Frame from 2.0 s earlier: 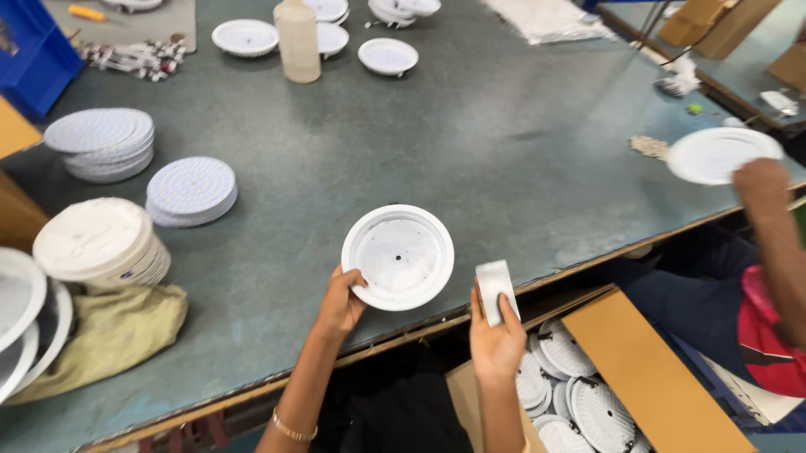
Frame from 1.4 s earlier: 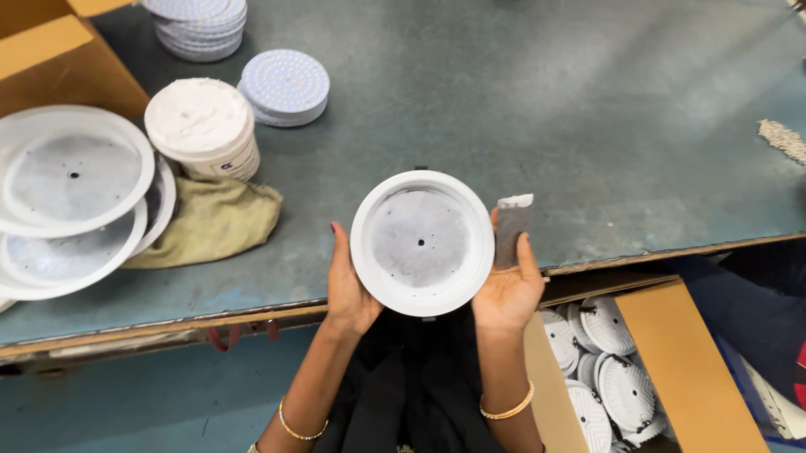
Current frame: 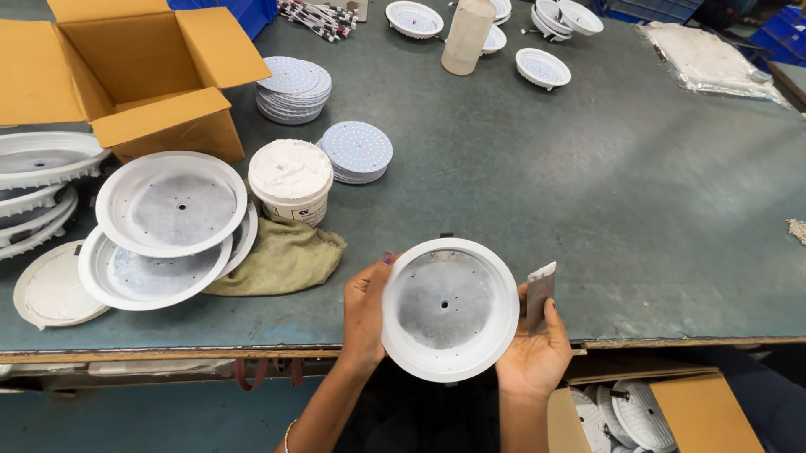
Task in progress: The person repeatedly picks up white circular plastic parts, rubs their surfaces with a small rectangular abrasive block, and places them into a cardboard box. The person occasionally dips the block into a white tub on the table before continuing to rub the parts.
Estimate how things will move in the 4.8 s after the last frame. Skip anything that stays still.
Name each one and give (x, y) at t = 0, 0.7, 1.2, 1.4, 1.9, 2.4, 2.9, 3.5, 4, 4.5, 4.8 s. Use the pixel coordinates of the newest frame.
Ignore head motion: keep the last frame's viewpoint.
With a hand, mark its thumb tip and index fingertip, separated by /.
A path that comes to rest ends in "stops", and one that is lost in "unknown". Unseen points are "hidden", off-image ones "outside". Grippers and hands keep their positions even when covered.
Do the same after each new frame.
white round lamp housing: (448, 308) (440, 294) (413, 276) (416, 280) (420, 275) (413, 268) stops
flat rectangular metal scraper: (540, 296) (524, 279) (490, 263) (493, 265) (491, 255) (313, 159) (303, 156) (296, 154) (340, 156) (413, 181) (436, 244)
left hand: (386, 259)/(417, 256) (404, 244)/(424, 248) (417, 229)/(415, 225) (422, 229)/(418, 232) (409, 223)/(424, 227) (396, 218)/(410, 225) (395, 217)/(411, 226) (397, 218)/(411, 227) (396, 219)/(410, 228) stops
right hand: (552, 306)/(541, 285) (537, 290)/(525, 274) (502, 268)/(493, 254) (505, 270)/(498, 255) (507, 257)/(502, 244) (323, 159)/(306, 154) (307, 161)/(294, 152) (290, 156)/(281, 128) (343, 155)/(353, 144) (421, 188)/(413, 175) (443, 258)/(439, 238)

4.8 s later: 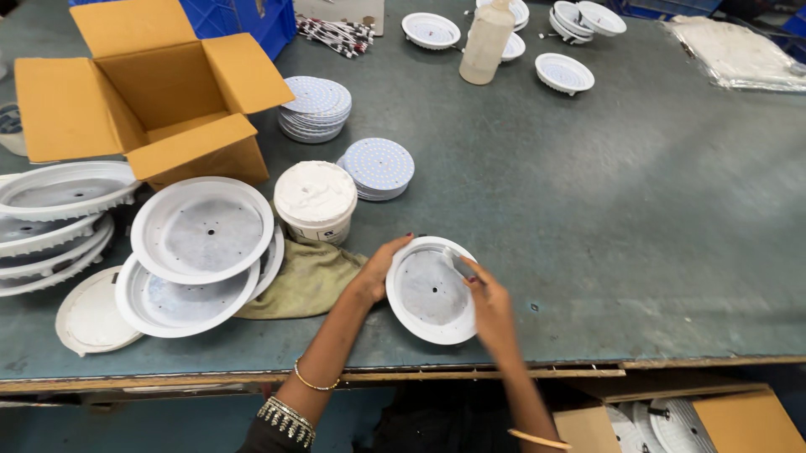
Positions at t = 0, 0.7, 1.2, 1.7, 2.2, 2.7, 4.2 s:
white round lamp housing: (435, 289) (444, 302) (473, 329) (473, 312) (468, 310) (477, 316) (472, 329)
flat rectangular metal scraper: (458, 266) (467, 301) (498, 295) (487, 308) (476, 322) (478, 355) (495, 332)
left hand: (411, 237)/(428, 249) (421, 247)/(436, 252) (463, 295)/(470, 272) (466, 274)/(474, 260) (463, 260)/(470, 251) (465, 272)/(471, 260) (452, 296)/(457, 275)
right hand: (467, 280)/(462, 259) (483, 327)/(474, 304) (493, 292)/(485, 292) (478, 332)/(466, 304) (505, 347)/(482, 322) (478, 362)/(475, 337) (495, 338)/(492, 320)

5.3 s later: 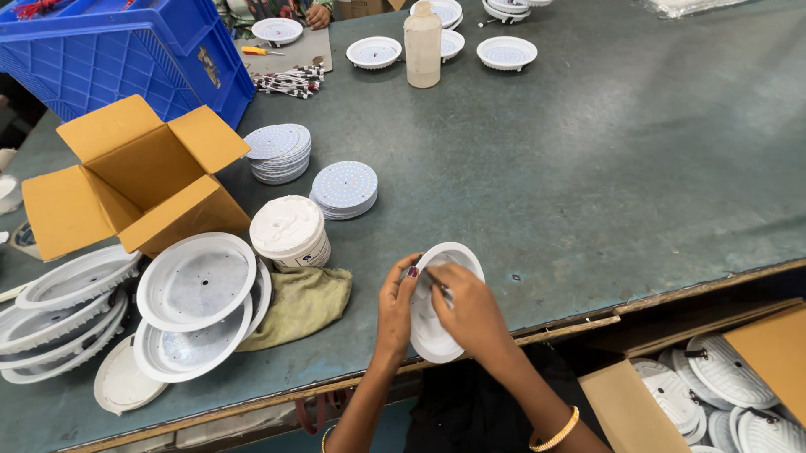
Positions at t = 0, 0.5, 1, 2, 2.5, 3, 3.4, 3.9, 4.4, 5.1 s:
white round lamp housing: (445, 302) (444, 300) (445, 299) (446, 302) (443, 299) (445, 300) (447, 305) (454, 279) (466, 266) (466, 266)
flat rectangular metal scraper: (438, 286) (443, 302) (439, 346) (455, 338) (440, 338) (466, 292) (454, 263) (510, 285) (542, 274) (571, 273)
round LED board disc: (344, 184) (344, 184) (344, 184) (344, 184) (344, 184) (344, 184) (344, 184) (344, 184) (344, 184) (391, 144)
left hand: (414, 272)/(424, 256) (412, 268)/(421, 255) (410, 266)/(419, 254) (412, 274)/(419, 260) (407, 271)/(414, 259) (413, 275)/(419, 261) (415, 278)/(421, 264) (412, 244)/(426, 245) (401, 163)/(353, 152) (427, 147)/(386, 128)
right hand: (436, 292)/(431, 268) (466, 322)/(447, 303) (454, 354)/(436, 332) (452, 343)/(447, 326) (446, 344)/(424, 322) (473, 297)/(463, 280) (465, 274)/(456, 257) (509, 282)/(499, 271) (552, 273)/(543, 266) (584, 270)/(572, 258)

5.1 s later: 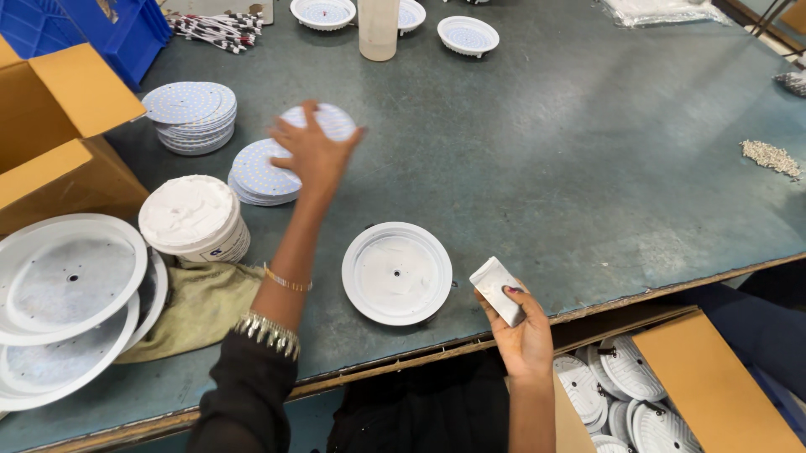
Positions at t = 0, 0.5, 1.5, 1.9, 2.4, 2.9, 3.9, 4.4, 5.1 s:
flat rectangular metal scraper: (500, 291) (401, 312) (406, 316) (404, 326) (372, 401) (395, 333) (418, 387) (428, 399) (424, 357)
round LED board disc: (315, 128) (364, 323) (339, 352) (348, 360) (360, 351) (357, 371) (370, 367) (370, 362) (365, 368)
left hand: (362, 135)/(314, 106) (312, 287)/(379, 267) (316, 332)/(355, 293) (349, 346)/(368, 298) (328, 306)/(392, 307) (322, 306)/(388, 309) (355, 337)/(373, 288) (371, 369)/(371, 290) (355, 364)/(369, 291)
right hand: (513, 290)/(503, 274) (409, 334)/(403, 299) (398, 314)/(395, 318) (391, 330)/(393, 314) (370, 396)/(353, 375) (416, 341)/(389, 325) (402, 388)/(399, 368) (415, 399)/(410, 386) (408, 355)/(411, 341)

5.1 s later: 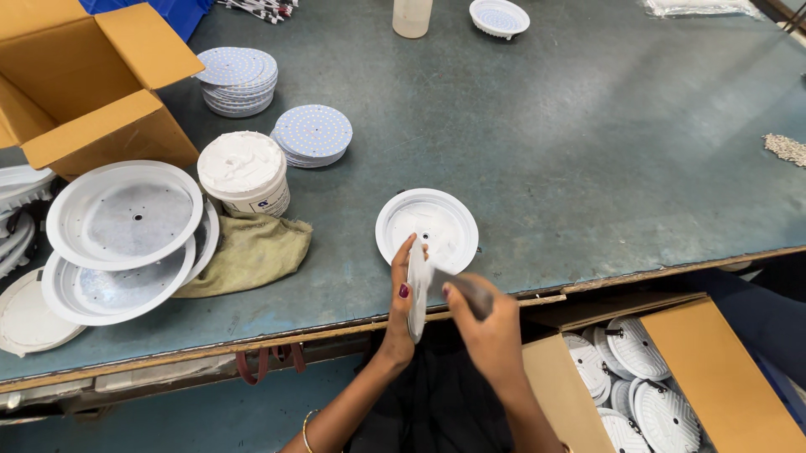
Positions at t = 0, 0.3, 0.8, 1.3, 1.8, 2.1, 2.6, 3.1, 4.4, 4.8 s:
white round lamp housing: (427, 234) (427, 234) (427, 234) (427, 234) (427, 234) (427, 234) (427, 234) (463, 222) (698, 152) (698, 152)
flat rectangular metal scraper: (461, 292) (433, 293) (458, 283) (459, 332) (423, 344) (494, 295) (566, 311) (627, 328) (695, 359) (631, 343)
round LED board disc: (417, 288) (420, 296) (426, 300) (414, 296) (395, 279) (382, 237) (428, 234) (453, 226) (696, 154) (696, 154)
left hand: (405, 288)/(411, 235) (398, 277)/(422, 244) (389, 264)/(439, 259) (371, 260)/(420, 245) (345, 256)/(392, 238) (350, 224)/(373, 195) (458, 239)/(438, 187) (437, 225)/(423, 207) outside (614, 366)/(613, 364)
right hand: (448, 289)/(449, 280) (429, 300)/(427, 278) (457, 285)/(447, 262) (463, 338)/(441, 313) (436, 356)/(418, 321) (506, 301)/(488, 284) (579, 315)/(570, 307) (644, 335)/(633, 324) (699, 371)/(687, 357) (650, 360)/(625, 335)

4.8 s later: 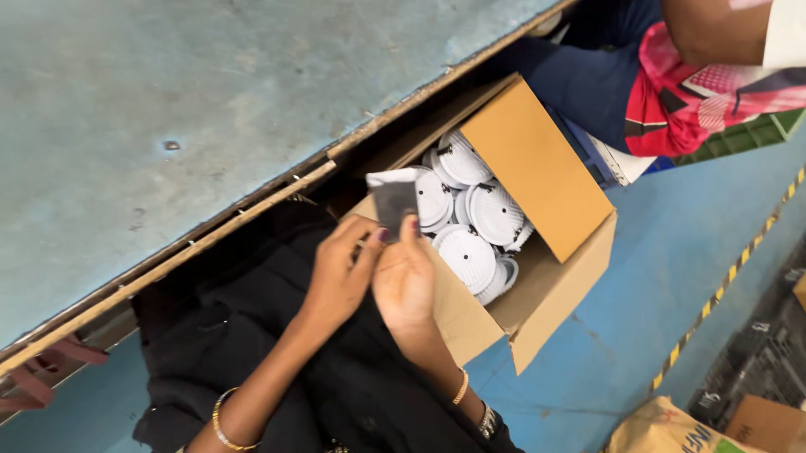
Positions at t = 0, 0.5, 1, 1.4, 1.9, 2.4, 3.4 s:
flat rectangular metal scraper: (394, 203) (161, 152) (32, 228) (10, 199) outside outside outside
white round lamp housing: (495, 214) (495, 214) (496, 219) (476, 225) (236, 215) (159, 200) (168, 196)
left hand: (383, 237)/(385, 233) (181, 211)/(186, 209) (114, 324)/(58, 273) (30, 236)/(50, 231) outside/(37, 221) outside outside
right hand: (415, 216)/(389, 194) (472, 234)/(495, 195) (505, 235)/(505, 211) (498, 232)/(497, 220) (290, 205)/(290, 185) (279, 157)/(231, 167) (266, 172)/(251, 170)

